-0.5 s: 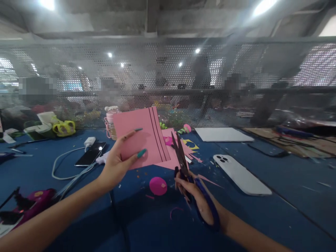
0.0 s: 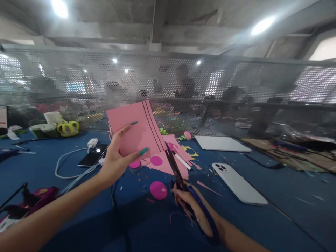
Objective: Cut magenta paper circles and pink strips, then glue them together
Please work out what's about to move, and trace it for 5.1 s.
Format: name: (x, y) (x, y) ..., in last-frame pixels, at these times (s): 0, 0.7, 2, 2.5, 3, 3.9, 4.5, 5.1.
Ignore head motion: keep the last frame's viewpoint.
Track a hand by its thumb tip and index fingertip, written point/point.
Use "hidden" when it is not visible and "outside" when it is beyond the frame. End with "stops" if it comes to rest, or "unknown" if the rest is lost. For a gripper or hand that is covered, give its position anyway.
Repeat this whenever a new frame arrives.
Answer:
pink paper with black lines: (136, 130) (137, 133) (139, 134) stops
left hand: (143, 150)/(132, 125) (146, 153)/(135, 127) (149, 155)/(138, 130) (149, 156)/(138, 130) stops
right hand: (170, 186)/(176, 193) (176, 194)/(174, 194) (176, 189)/(175, 199) stops

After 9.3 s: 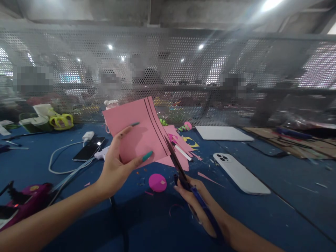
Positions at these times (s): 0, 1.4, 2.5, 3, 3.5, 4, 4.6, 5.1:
left hand: (146, 155)/(133, 127) (147, 156)/(134, 128) (150, 159)/(138, 130) stops

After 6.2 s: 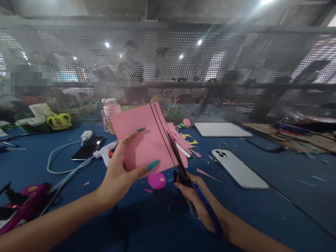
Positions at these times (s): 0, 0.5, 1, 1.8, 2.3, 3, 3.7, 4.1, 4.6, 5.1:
pink paper with black lines: (144, 139) (144, 140) (143, 140) (146, 142) (146, 140) (146, 141) (150, 142) (150, 142) (151, 143) (151, 145)
left hand: (154, 162)/(143, 131) (154, 166)/(141, 135) (154, 166)/(140, 135) (151, 161)/(147, 140) (150, 162)/(148, 141) (151, 162)/(148, 141) (152, 164)/(150, 142) (153, 165)/(151, 143) stops

